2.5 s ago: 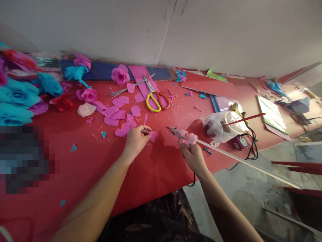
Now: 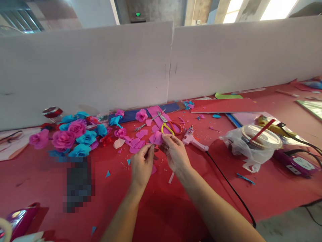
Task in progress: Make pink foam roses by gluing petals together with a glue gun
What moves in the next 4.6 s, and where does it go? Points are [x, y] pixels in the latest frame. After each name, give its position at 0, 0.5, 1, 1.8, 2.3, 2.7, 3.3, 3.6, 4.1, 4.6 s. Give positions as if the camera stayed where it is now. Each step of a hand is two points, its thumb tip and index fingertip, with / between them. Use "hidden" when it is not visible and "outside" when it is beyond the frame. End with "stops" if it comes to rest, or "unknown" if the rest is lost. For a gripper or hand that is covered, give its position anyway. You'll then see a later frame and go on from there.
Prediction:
wire stem with pink foam bud: [152, 146] [154, 145] [154, 148] [154, 148] [145, 144] [145, 145] [144, 147] [144, 147] [143, 149] [141, 148]
pink foam petal: [157, 138] [158, 137] [158, 140] [156, 140] [148, 138] [146, 138] [145, 138] [145, 139] [142, 140] [138, 141]
left hand: [154, 147]/[156, 148] [154, 152]/[156, 149] [151, 145]/[152, 146] [153, 147]/[153, 145] [147, 143]/[145, 142] [145, 144]/[139, 133] [144, 145]/[141, 134] [144, 144]/[139, 134] [143, 146]/[137, 137] [143, 147]/[138, 139]
right hand: [163, 135]/[165, 138] [159, 139]/[164, 136] [158, 139]/[163, 136] [158, 139]/[161, 135] [145, 149]/[146, 149] [145, 149]/[144, 149] [145, 150]/[144, 150] [145, 151]/[144, 151] [143, 151]/[144, 153] [142, 151]/[142, 156]

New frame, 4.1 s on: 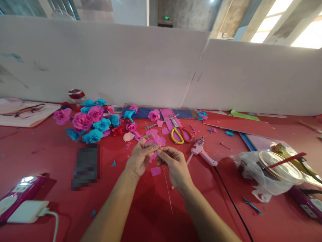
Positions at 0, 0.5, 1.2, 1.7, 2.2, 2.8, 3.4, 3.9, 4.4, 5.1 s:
pink foam petal: [157, 140] [154, 140] [151, 141] hidden hidden hidden hidden hidden hidden hidden
right hand: [158, 150]/[158, 152] [157, 151]/[155, 156] [157, 153]/[155, 155] [154, 153]/[154, 157] [154, 155]/[154, 157] [156, 152]/[155, 154] [155, 152]/[154, 155] stops

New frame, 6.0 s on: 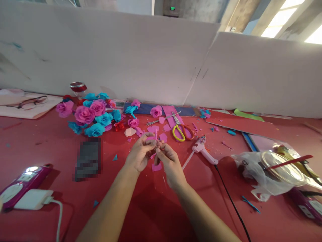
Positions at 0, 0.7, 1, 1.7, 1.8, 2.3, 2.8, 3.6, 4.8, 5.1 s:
wire stem with pink foam bud: [156, 142] [155, 140] [157, 139] [158, 138] [159, 138] [156, 154] [122, 125] [139, 141] [155, 156] [157, 153]
left hand: [157, 142]/[154, 136] [157, 144]/[152, 140] [158, 141]/[155, 139] [158, 138]/[158, 141] [164, 143]/[161, 145] [157, 147]/[156, 152] [125, 123]/[121, 127] [143, 147]/[143, 151] [152, 173]/[152, 180] [152, 171]/[153, 179]
right hand: [158, 148]/[158, 151] [158, 150]/[157, 155] [159, 149]/[156, 151] [159, 149]/[152, 149] [161, 147]/[154, 147] [158, 142]/[150, 142] [146, 153]/[142, 155] [148, 174]/[147, 174] [154, 159]/[157, 155] [154, 156]/[157, 155]

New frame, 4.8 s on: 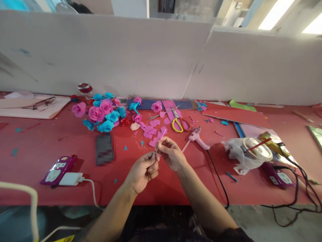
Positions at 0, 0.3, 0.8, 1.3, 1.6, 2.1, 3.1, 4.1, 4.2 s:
wire stem with pink foam bud: [158, 144] [160, 141] [159, 142] [157, 144] [159, 145] [160, 146] [144, 149] [132, 136] [133, 137]
pink foam petal: hidden hidden hidden hidden hidden hidden [164, 131] [154, 129] [155, 129]
left hand: [157, 155]/[157, 160] [157, 154]/[158, 160] [156, 153]/[157, 159] [155, 153]/[157, 157] [155, 158]/[157, 163] [151, 167]/[153, 166] [145, 148]/[146, 147] [132, 139]/[133, 138] [134, 141]/[135, 139]
right hand: [158, 146]/[160, 143] [158, 144]/[160, 143] [157, 145]/[159, 144] [156, 146]/[157, 144] [158, 147]/[160, 145] [158, 147]/[159, 146] [149, 161]/[145, 161] [153, 129]/[150, 129] [153, 128]/[150, 129]

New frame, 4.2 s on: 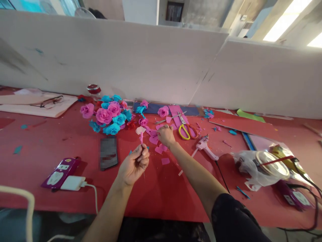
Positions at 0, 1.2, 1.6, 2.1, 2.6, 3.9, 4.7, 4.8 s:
pink hot glue gun: [204, 145] [204, 145] [204, 145] [205, 147] [217, 167] [195, 165] [203, 163] [210, 158]
wire stem with pink foam bud: [142, 144] [160, 158] [167, 160] [168, 156] [166, 150] [168, 149] stops
pink foam petal: [161, 135] [181, 166] [184, 169] [180, 159] stops
left hand: [143, 147]/[144, 146] [178, 167]/[174, 162] [183, 169]/[176, 166] [177, 160]/[175, 159] [173, 160]/[172, 156] stops
right hand: [159, 134]/[156, 135] [180, 167]/[178, 156] [201, 163]/[198, 155] [211, 156]/[211, 147] [217, 174]/[212, 179] [195, 169]/[199, 178] [202, 169]/[202, 168] [207, 163]/[208, 161]

